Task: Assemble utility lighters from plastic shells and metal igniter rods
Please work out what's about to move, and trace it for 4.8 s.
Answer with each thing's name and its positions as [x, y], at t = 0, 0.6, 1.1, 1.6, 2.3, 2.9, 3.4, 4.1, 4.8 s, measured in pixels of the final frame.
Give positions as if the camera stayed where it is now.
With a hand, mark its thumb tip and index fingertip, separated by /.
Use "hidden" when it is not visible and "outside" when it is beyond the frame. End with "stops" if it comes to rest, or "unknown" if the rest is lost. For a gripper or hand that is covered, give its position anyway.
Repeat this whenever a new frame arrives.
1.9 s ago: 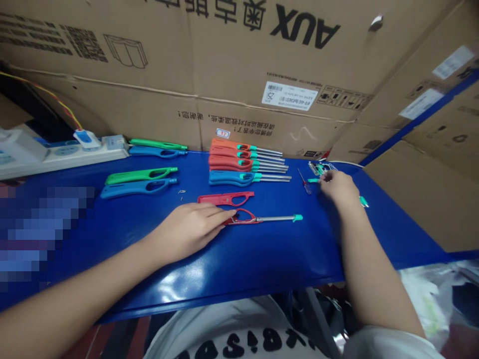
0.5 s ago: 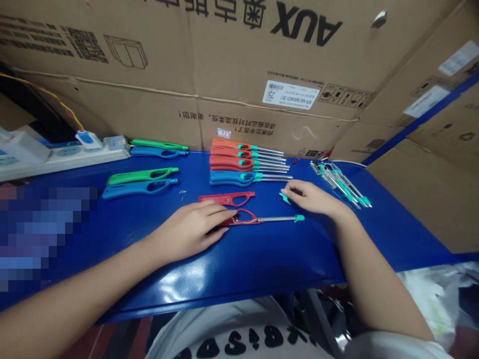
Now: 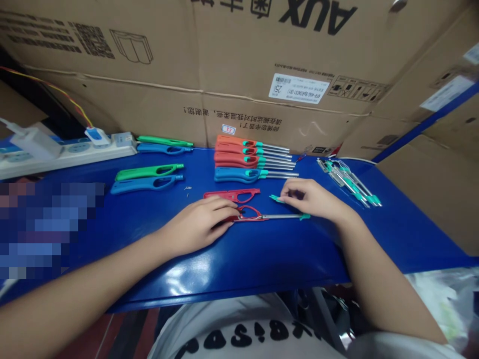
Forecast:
red lighter body with metal rod: [248, 214] [246, 216] [241, 218] [240, 219] [239, 219] [238, 220] [238, 220] [240, 221] [242, 221]
teal plastic trigger: [276, 198] [258, 204] [246, 215] [246, 215] [245, 215] [244, 216] [242, 216] [244, 218] [246, 219]
left hand: [232, 222]/[242, 218] [236, 226]/[239, 225] [237, 226]/[240, 215] [239, 227]/[241, 218] stops
right hand: [278, 199]/[283, 203] [263, 209]/[266, 210] [256, 216]/[253, 219] [258, 217]/[255, 219] [256, 216]/[253, 220] [256, 218]/[253, 221] [257, 218]/[253, 223] [251, 220]/[253, 223] [253, 222]/[255, 224]

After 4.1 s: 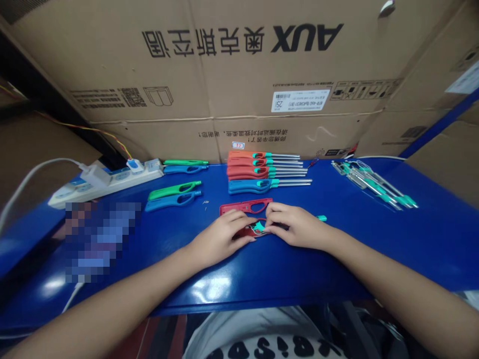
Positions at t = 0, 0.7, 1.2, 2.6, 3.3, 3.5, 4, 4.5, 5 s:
red lighter body with metal rod: [254, 230] [255, 230] [255, 232] [262, 228] [268, 228] [267, 228] [266, 226] [265, 226] [258, 226]
small clear gas tank: hidden hidden hidden hidden hidden hidden hidden [313, 169] [258, 220]
left hand: [254, 238]/[261, 222] [255, 239]/[263, 225] [255, 240]/[259, 235] [253, 237]/[258, 226] [251, 239]/[254, 231] [250, 238]/[256, 229] [248, 236]/[254, 229] [253, 228]/[256, 212] [259, 228]/[262, 217]
right hand: [266, 229]/[268, 232] [268, 231]/[270, 233] [267, 232]/[272, 233] [271, 229]/[272, 223] [289, 188]/[292, 187] [329, 178]/[335, 171] [351, 183]/[358, 176] [311, 175]/[316, 174] [258, 229]/[258, 226]

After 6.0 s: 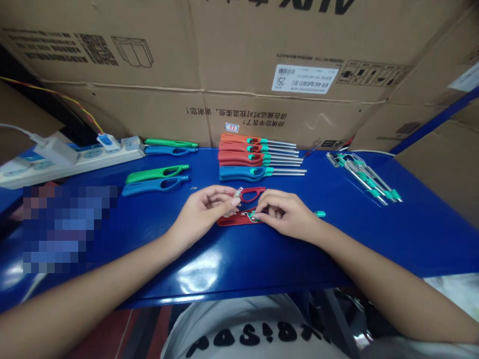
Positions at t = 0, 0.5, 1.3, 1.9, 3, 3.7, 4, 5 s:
small clear gas tank: [234, 200] [242, 211] [236, 216] [236, 216] [241, 214] [243, 214] [242, 215] [237, 215]
left hand: [243, 202]/[238, 195] [246, 217]/[244, 211] [247, 219]/[245, 214] [248, 219]/[246, 214] [248, 220]/[246, 212] [248, 221]/[246, 218] [247, 220]/[246, 215] [245, 220]/[247, 212]
right hand: [255, 217]/[258, 217] [254, 218]/[256, 213] [256, 213]/[254, 214] [255, 214]/[252, 215] [255, 209]/[258, 210] [254, 212]/[257, 213] [254, 209]/[257, 212] [257, 200]/[259, 206]

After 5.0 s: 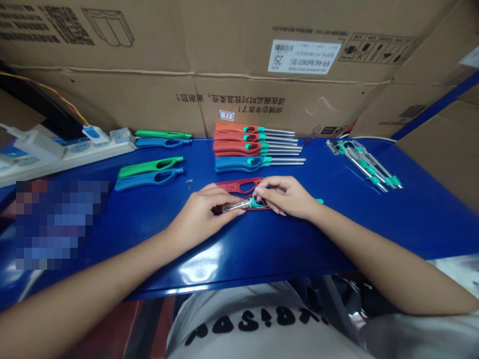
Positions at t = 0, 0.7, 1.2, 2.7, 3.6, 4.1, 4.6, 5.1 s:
left hand: [243, 211]/[244, 203] [235, 209]/[239, 207] [238, 210]/[241, 208] [237, 209]/[237, 209] [242, 219]/[254, 207] stops
right hand: [254, 190]/[257, 197] [258, 186]/[257, 190] [256, 210]/[242, 206] [256, 212]/[240, 211] [262, 206]/[260, 204] [262, 207]/[261, 207] [266, 204]/[261, 202] [265, 204]/[264, 205]

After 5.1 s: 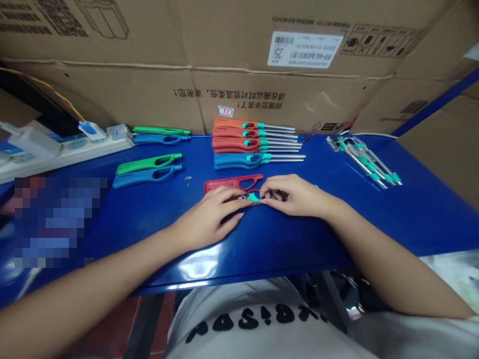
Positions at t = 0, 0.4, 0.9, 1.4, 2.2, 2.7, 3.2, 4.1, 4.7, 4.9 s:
red lighter body with metal rod: [251, 199] [251, 200] [251, 200] [251, 200] [251, 201] [252, 201] [252, 200] [249, 199] [250, 193] [252, 188]
red plastic shell half: [234, 183] [234, 183] [234, 183] [234, 183] [243, 179] [241, 189] [244, 199] [243, 198] [242, 192] [245, 186]
left hand: [241, 215]/[256, 204] [241, 215]/[257, 204] [240, 215]/[258, 204] [240, 215]/[255, 205] [232, 201]/[244, 189] [232, 201]/[239, 181] [234, 210]/[239, 197] [232, 207]/[236, 194] [235, 203]/[234, 195] [228, 198]/[232, 187]
right hand: [265, 201]/[263, 202] [263, 201]/[261, 201] [264, 202]/[261, 203] [265, 201]/[262, 202] [270, 188]/[262, 190] [265, 184]/[267, 179] [260, 204]/[252, 190] [260, 203]/[253, 192] [262, 195]/[259, 191] [265, 192]/[266, 188]

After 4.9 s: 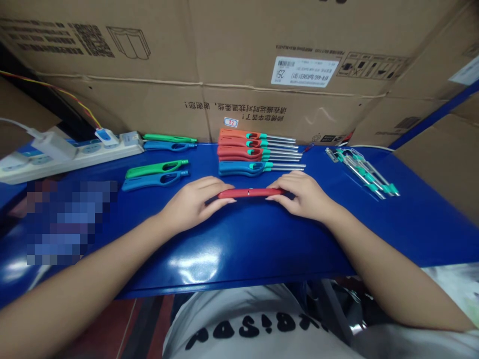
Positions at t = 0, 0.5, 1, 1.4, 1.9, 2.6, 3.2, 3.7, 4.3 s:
red lighter body with metal rod: [254, 194] [256, 195] [254, 196] [253, 206] [241, 194] [245, 207] [242, 210] [244, 205] [265, 206]
red plastic shell half: [249, 192] [249, 194] [247, 196] [248, 207] [234, 195] [235, 213] [231, 210] [235, 206] [252, 206]
teal plastic trigger: hidden [263, 190] hidden hidden hidden [245, 207] [242, 211] [254, 209] [267, 207]
teal plastic collar: hidden [324, 176] [320, 184] [312, 192] [291, 181] [277, 193] [261, 206] [265, 200] [287, 202]
left hand: [233, 203]/[236, 193] [238, 188]/[240, 193] [236, 206]/[234, 202] [246, 215]/[248, 204] [232, 202]/[233, 197] [246, 201]/[243, 219] [240, 214]/[236, 221] [239, 216]/[247, 201] [237, 213]/[246, 201]
right hand: [267, 198]/[268, 194] [271, 192]/[263, 187] [267, 198]/[263, 191] [260, 205]/[259, 204] [284, 185]/[283, 182] [260, 204]/[255, 197] [260, 209]/[257, 206] [264, 205]/[261, 203] [294, 178]/[294, 180]

